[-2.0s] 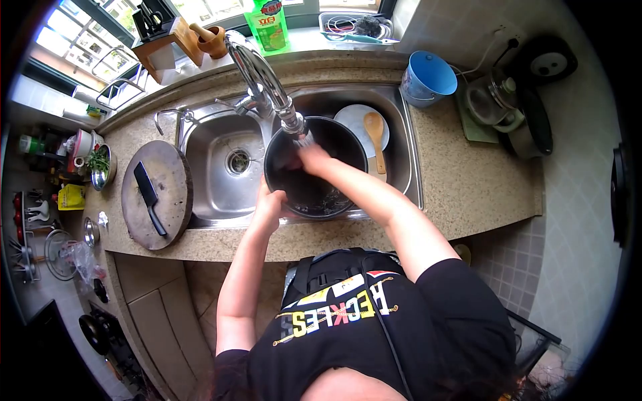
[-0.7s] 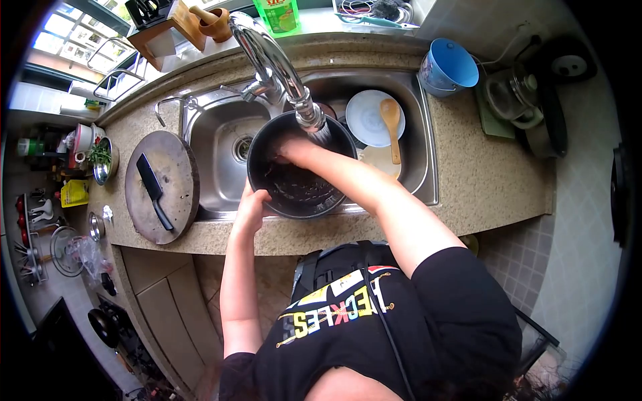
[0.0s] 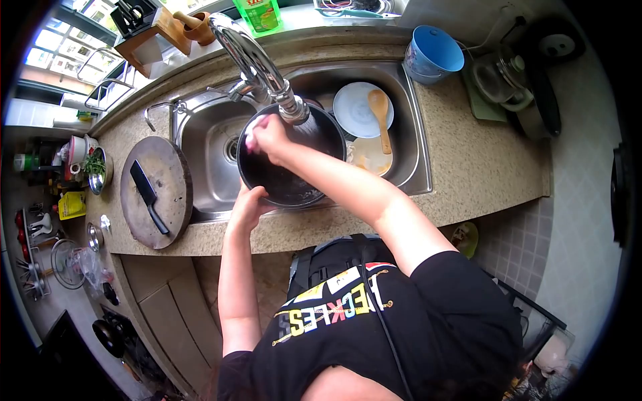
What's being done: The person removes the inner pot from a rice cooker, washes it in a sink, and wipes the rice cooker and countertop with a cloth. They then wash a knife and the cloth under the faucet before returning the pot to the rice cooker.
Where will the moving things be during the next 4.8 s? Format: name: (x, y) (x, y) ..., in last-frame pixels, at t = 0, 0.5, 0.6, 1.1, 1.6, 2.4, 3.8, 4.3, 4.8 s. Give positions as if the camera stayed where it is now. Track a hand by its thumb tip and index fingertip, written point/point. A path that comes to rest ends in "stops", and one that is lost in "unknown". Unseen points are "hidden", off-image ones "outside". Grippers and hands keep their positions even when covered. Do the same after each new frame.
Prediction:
copper-colored inner pot: (293, 157) (291, 157) (293, 155) (291, 156) (293, 152) (303, 150) (366, 158) (385, 146) (414, 126)
small pink and white dishcloth: (253, 138) (293, 194) (275, 182) (319, 153) hidden hidden (370, 97) (436, 80) (378, 97)
left hand: (266, 193)/(263, 171) (261, 191)/(256, 166) (261, 191)/(256, 166) (263, 190)/(256, 164) (265, 187)/(259, 161) (272, 185)/(264, 158) (332, 177)/(330, 165) (364, 172)/(367, 171) (396, 154)/(408, 157)
right hand: (253, 133)/(252, 130) (290, 199)/(296, 197) (278, 197)/(277, 194) (305, 180)/(303, 177) (292, 159)/(293, 156) (299, 198)/(292, 191) (374, 112)/(376, 112) (430, 70)/(427, 67) (400, 113)/(390, 112)

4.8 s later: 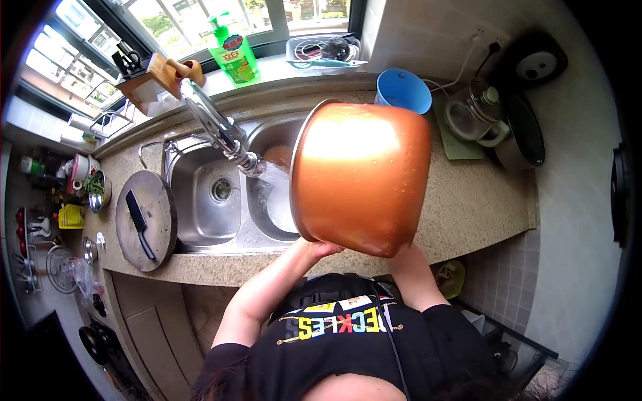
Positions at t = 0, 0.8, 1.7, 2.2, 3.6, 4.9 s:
copper-colored inner pot: (361, 177) (336, 147) (335, 170) (322, 181) (383, 188) (453, 183)
small pink and white dishcloth: (328, 150) (260, 178) (252, 182) (259, 182) hidden (534, 112)
left hand: (342, 205)/(354, 208) (315, 205)/(319, 204) (302, 223)/(302, 224) (298, 233)/(298, 235) (384, 234)/(393, 227) (460, 221)/(461, 222)
right hand: (357, 162)/(348, 161) (261, 160)/(252, 164) (255, 168)/(248, 174) (281, 174)/(274, 177) (376, 202)/(369, 201) (538, 124)/(535, 118)

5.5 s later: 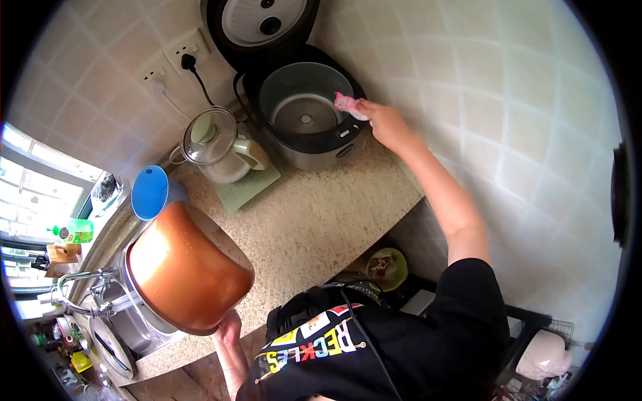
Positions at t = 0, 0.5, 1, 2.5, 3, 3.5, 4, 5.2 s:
copper-colored inner pot: (189, 269) (183, 288) (182, 298) (186, 293) (190, 295) (185, 302) (195, 303) (169, 356)
small pink and white dishcloth: (350, 105) (331, 177) (316, 148) (255, 72) (259, 134) (371, 152) (346, 168) (179, 228)
left hand: (207, 304)/(211, 304) (202, 323)/(206, 322) (205, 333)/(207, 324) (207, 322)/(213, 317) (214, 332)/(216, 323) (207, 338)/(210, 332) (215, 339)/(217, 333) (185, 384)/(186, 378)
right hand: (376, 118)/(359, 104) (356, 183)/(344, 167) (320, 154)/(311, 138) (254, 68)/(257, 68) (268, 130)/(260, 133) (383, 152)/(378, 138) (343, 170)/(343, 156) (184, 228)/(177, 224)

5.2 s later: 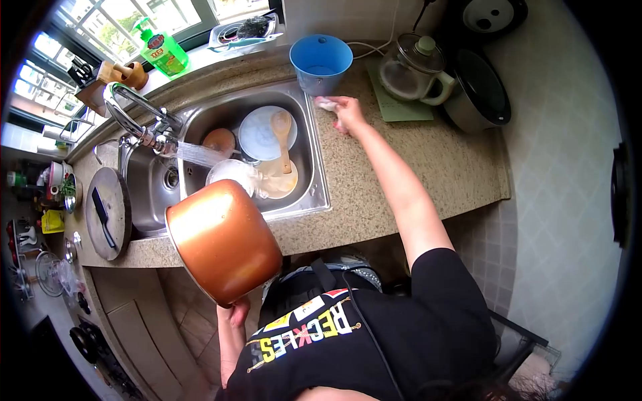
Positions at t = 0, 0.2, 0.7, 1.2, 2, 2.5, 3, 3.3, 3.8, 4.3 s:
copper-colored inner pot: (223, 242) (223, 244) (220, 248) (198, 251) (156, 222) (168, 199) (196, 175) (182, 168) (195, 160) (189, 177)
small pink and white dishcloth: (326, 104) (330, 116) (280, 203) (259, 176) (167, 163) (204, 151) (235, 165) (288, 167) (234, 209) (281, 190)
left hand: (226, 287)/(229, 279) (229, 289)/(231, 282) (233, 295)/(234, 289) (218, 293)/(215, 289) (151, 264)/(142, 246) (159, 239)/(152, 224) (175, 210)/(168, 189) (166, 202)/(158, 187) (174, 193)/(169, 177) (164, 206)/(161, 186)
right hand: (334, 107)/(326, 100) (343, 130)/(332, 121) (282, 196)/(272, 194) (257, 159)/(250, 160) (173, 158)/(176, 151) (219, 139)/(223, 136) (256, 149)/(259, 148) (303, 157)/(304, 159) (249, 207)/(253, 203) (304, 192)/(311, 179)

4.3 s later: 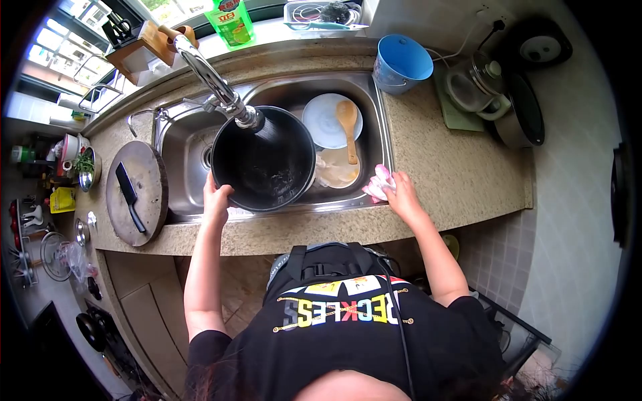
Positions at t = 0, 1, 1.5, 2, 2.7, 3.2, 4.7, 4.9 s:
copper-colored inner pot: (263, 159) (286, 161) (262, 147) (239, 143) (315, 115) (326, 117) (272, 161) (259, 169)
left hand: (230, 190)/(225, 166) (254, 181)/(251, 170) (229, 162)/(215, 130) (210, 179)/(191, 150) (309, 150)/(303, 146) (330, 154)/(329, 144) (236, 146)/(231, 155) (230, 152)/(221, 162)
right hand: (386, 186)/(392, 174) (324, 139)/(335, 146) (300, 152)/(300, 153) (281, 129)/(282, 133) (280, 134)/(285, 131) (280, 137)/(284, 134) (320, 156)/(321, 149) (303, 167)/(303, 159)

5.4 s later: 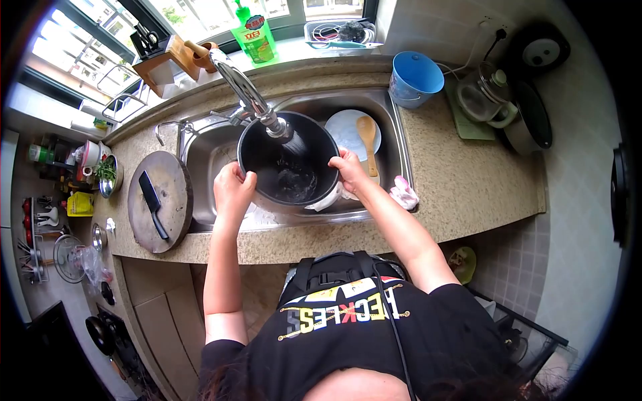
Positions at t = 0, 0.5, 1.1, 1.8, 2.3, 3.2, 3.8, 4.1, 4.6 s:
copper-colored inner pot: (289, 160) (343, 153) (360, 149) (433, 197) (424, 187) (422, 180) (412, 186) (399, 180) (448, 186)
pale pink towel: hidden hidden hidden (445, 375) (447, 376) (507, 265) (428, 129) (433, 141) (453, 125)
left hand: (249, 174)/(240, 181) (357, 193)/(355, 181) (316, 144)/(329, 139) (428, 207)/(419, 186) (408, 195)/(411, 176) (411, 194)/(409, 185) (405, 235)/(401, 225) (406, 219)/(401, 212) (423, 228)/(416, 214)
right hand: (329, 163)/(328, 158) (344, 145)/(348, 144) (427, 248)/(427, 245) (453, 371)/(453, 372) (457, 381)/(458, 382) (509, 282)/(514, 272) (437, 108)/(396, 115) (420, 182)/(423, 147) (451, 105)/(422, 109)

